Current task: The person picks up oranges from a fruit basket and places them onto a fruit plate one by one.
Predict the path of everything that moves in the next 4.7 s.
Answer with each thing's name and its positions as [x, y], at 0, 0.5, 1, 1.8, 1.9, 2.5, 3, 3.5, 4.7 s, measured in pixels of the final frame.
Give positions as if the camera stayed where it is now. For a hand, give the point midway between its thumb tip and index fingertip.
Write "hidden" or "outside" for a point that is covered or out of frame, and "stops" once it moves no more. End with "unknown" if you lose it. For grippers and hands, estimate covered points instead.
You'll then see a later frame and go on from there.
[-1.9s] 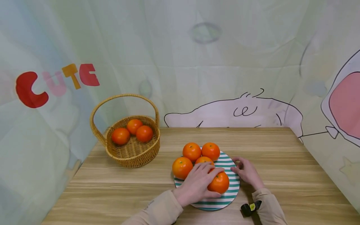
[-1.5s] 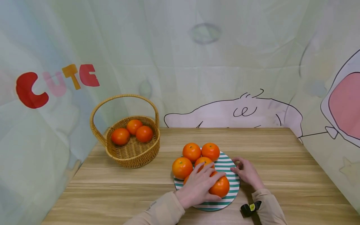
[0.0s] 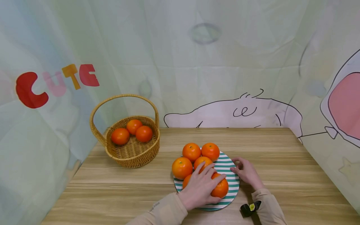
left hand: [216, 185] [217, 185] [217, 185] [193, 150] [184, 143] [149, 128] [143, 128] [143, 131] [143, 134]

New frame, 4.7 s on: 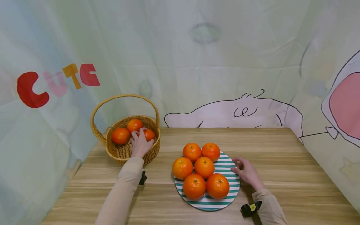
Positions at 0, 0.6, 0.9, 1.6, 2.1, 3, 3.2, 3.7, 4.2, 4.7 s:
orange: [148, 136] [148, 137] [148, 137] [146, 138] [146, 134] [169, 126] [176, 127] [190, 130] [207, 136] [219, 147]
left hand: [144, 133] [145, 134] [143, 134] [141, 135] [141, 130] [165, 122] [171, 124] [187, 127] [204, 132] [216, 146]

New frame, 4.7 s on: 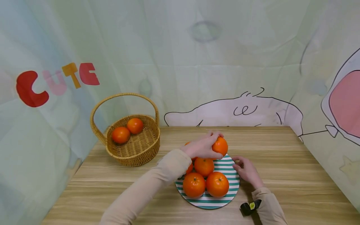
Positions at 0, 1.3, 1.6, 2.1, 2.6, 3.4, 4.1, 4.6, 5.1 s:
orange: [219, 146] [226, 158] [226, 160] [225, 163] [225, 165] stops
left hand: [216, 145] [222, 158] [222, 160] [222, 162] [223, 163] [222, 163] [221, 162] [215, 150] [181, 128]

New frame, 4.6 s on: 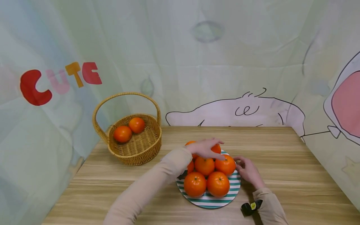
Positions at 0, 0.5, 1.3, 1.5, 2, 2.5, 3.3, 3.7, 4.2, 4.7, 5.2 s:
orange: [123, 134] [123, 134] [123, 134] [123, 134] [120, 132] [124, 133] [128, 144] [130, 143] [135, 138] [141, 134] [149, 131]
left hand: [217, 150] [183, 128] [144, 123] [139, 124] [127, 130] [127, 134] [125, 140] [128, 141] [132, 136] [138, 133] [145, 129]

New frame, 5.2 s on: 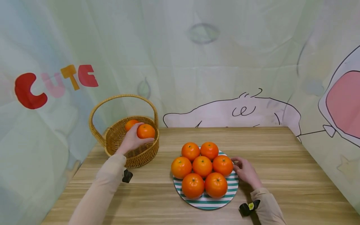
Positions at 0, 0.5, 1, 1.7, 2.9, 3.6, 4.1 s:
orange: [146, 133] [157, 133] [171, 135] [189, 138] [201, 144] stops
left hand: [142, 131] [153, 130] [167, 133] [185, 136] [197, 143] stops

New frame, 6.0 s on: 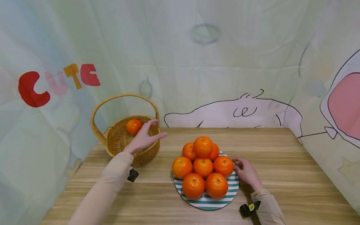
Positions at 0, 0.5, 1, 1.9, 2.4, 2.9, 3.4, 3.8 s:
orange: [134, 127] [134, 127] [135, 127] [135, 127] [136, 126] [136, 126] [137, 128] [139, 138]
left hand: [156, 127] [140, 122] [133, 126] [132, 128] [134, 127] [134, 126] [135, 128] [138, 136]

